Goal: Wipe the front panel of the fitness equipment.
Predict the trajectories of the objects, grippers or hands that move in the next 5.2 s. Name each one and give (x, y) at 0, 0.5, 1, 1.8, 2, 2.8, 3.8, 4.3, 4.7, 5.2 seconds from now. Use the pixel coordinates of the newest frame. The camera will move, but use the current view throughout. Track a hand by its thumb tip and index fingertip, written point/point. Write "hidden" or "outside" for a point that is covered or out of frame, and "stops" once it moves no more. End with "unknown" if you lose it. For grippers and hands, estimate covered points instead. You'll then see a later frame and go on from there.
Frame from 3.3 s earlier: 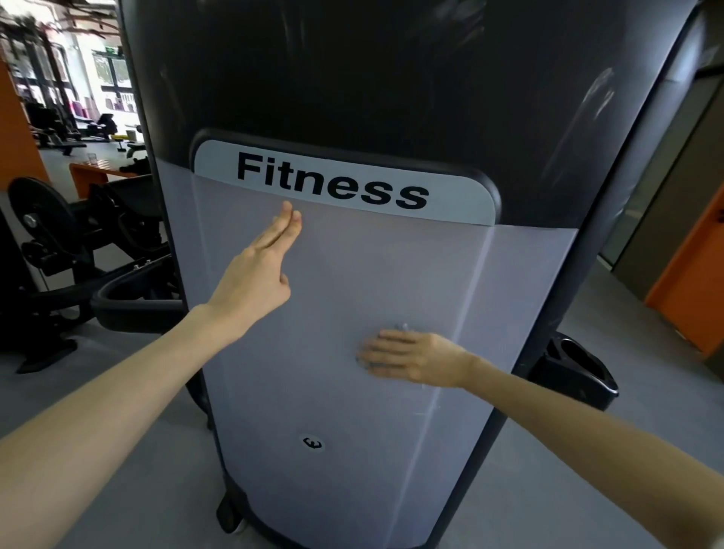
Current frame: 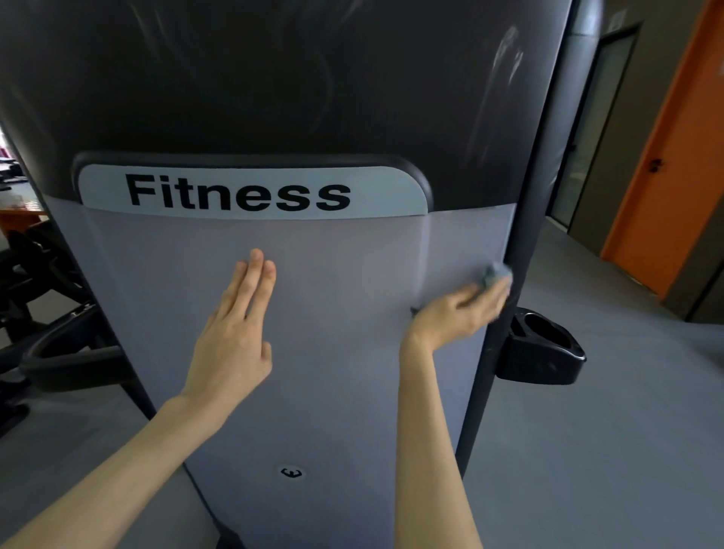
blue patterned cleaning cloth: hidden hidden (425, 259) (337, 388) (330, 408) (329, 437) (367, 430) (400, 433) (406, 475) (437, 469)
left hand: (254, 345)/(266, 266) (254, 345)/(264, 265) (251, 347)/(266, 267) (260, 437)/(275, 380) (274, 458)/(283, 421) (285, 476)/(272, 451) (305, 486)/(267, 445) (307, 480)/(270, 442) stops

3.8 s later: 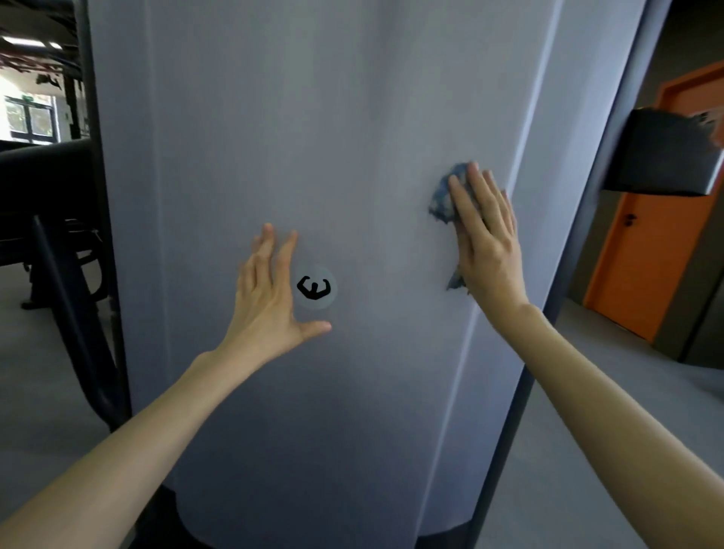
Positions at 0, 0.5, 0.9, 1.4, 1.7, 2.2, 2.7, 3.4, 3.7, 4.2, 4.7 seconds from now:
blue patterned cleaning cloth: (452, 200) (493, 223) (484, 323) (510, 354) (524, 263) (398, 289) (309, 255) (334, 428) (326, 379) (326, 443) (328, 533)
left hand: (329, 329)/(288, 231) (329, 328)/(291, 235) (331, 326)/(293, 235) (331, 327)/(293, 235) (329, 330)/(306, 238) (315, 335)/(296, 242) (265, 377)/(244, 310) (236, 416)/(247, 350) (241, 426)/(245, 353) (235, 421)/(249, 351) (220, 463)/(250, 393)
right hand: (460, 221)/(455, 178) (501, 238)/(508, 200) (475, 334)/(500, 306) (522, 362)/(541, 361) (518, 275)/(551, 257) (407, 321)/(410, 274) (329, 273)/(304, 236) (321, 451)/(297, 436) (328, 387)/(297, 372) (307, 456)/(282, 450) outside

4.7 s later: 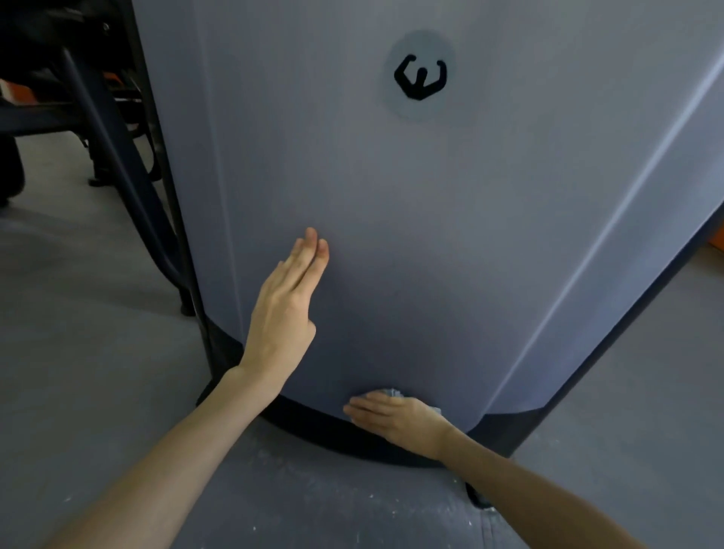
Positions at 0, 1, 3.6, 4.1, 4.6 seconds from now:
blue patterned cleaning cloth: (388, 398) (392, 281) hidden (539, 330) (502, 188)
left hand: (285, 316)/(317, 244) (289, 318)/(321, 247) (353, 273)/(392, 200) (362, 278)/(393, 202) (364, 289)/(393, 207)
right hand: (400, 417)/(365, 412) (377, 285)/(348, 265) unknown

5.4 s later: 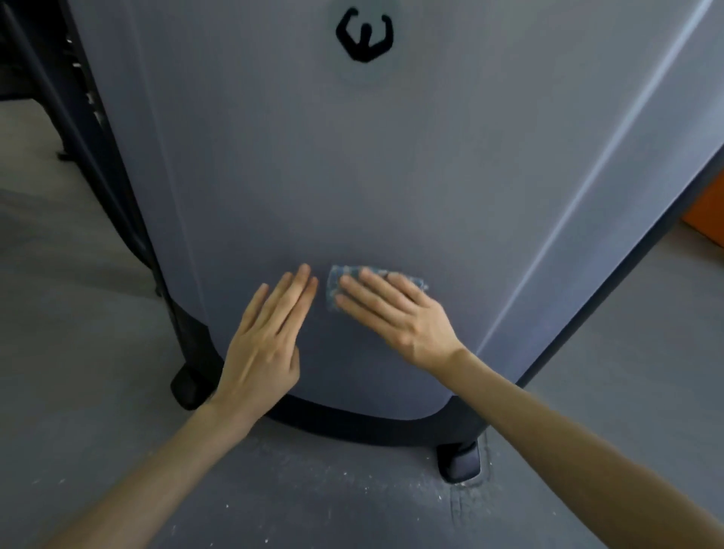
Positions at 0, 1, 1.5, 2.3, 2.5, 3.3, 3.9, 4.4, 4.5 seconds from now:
blue patterned cleaning cloth: (362, 285) (429, 402) (438, 383) (457, 337) (393, 203) (325, 374) (417, 400) (434, 193) (463, 77)
left hand: (275, 335)/(305, 277) (278, 357)/(310, 303) unknown
right hand: (377, 301)/(346, 286) (448, 412)/(410, 407) unknown

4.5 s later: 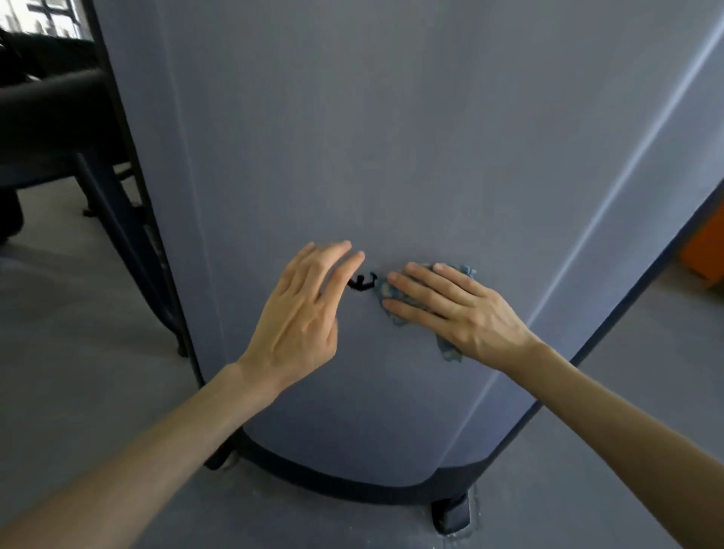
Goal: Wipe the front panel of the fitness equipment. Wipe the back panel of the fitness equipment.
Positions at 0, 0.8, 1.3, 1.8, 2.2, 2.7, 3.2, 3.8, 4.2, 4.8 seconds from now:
blue patterned cleaning cloth: (424, 300) outside outside outside outside outside outside outside outside outside
left hand: (318, 297)/(349, 250) outside outside outside outside outside outside outside outside outside
right hand: (431, 297)/(394, 286) outside outside outside outside outside outside outside outside outside

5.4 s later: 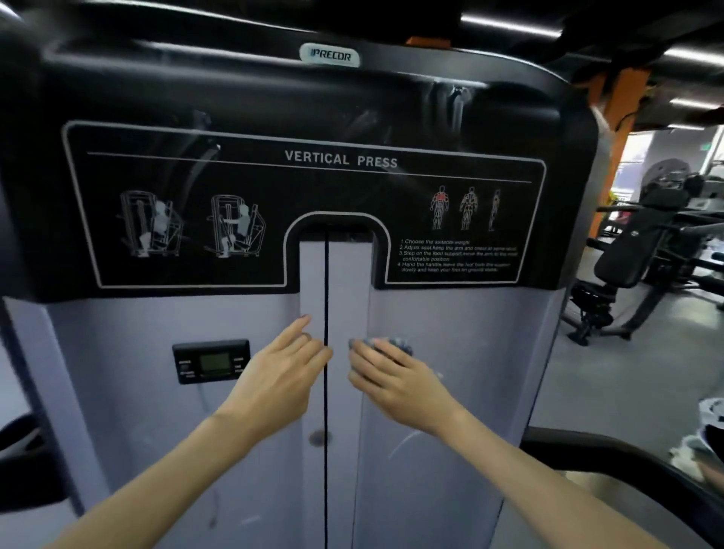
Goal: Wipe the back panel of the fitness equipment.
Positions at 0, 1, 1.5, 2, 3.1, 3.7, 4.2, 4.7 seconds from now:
blue patterned cleaning cloth: (388, 350) (465, 314) (501, 323) (544, 315) (399, 343) (377, 394) (375, 425) (408, 449)
left hand: (296, 362)/(314, 354) (280, 403)/(283, 397) (275, 411)/(281, 402) (275, 409)/(280, 399) (273, 417)/(277, 401) (286, 406)/(285, 388) (285, 404)/(287, 384) (293, 404)/(296, 380)
right hand: (373, 368)/(361, 364) (469, 347)/(480, 302) (497, 345)/(525, 309) (540, 332)/(565, 307) (418, 363)/(391, 337) (375, 408)/(361, 413) (393, 430)/(352, 438) (421, 468)/(390, 476)

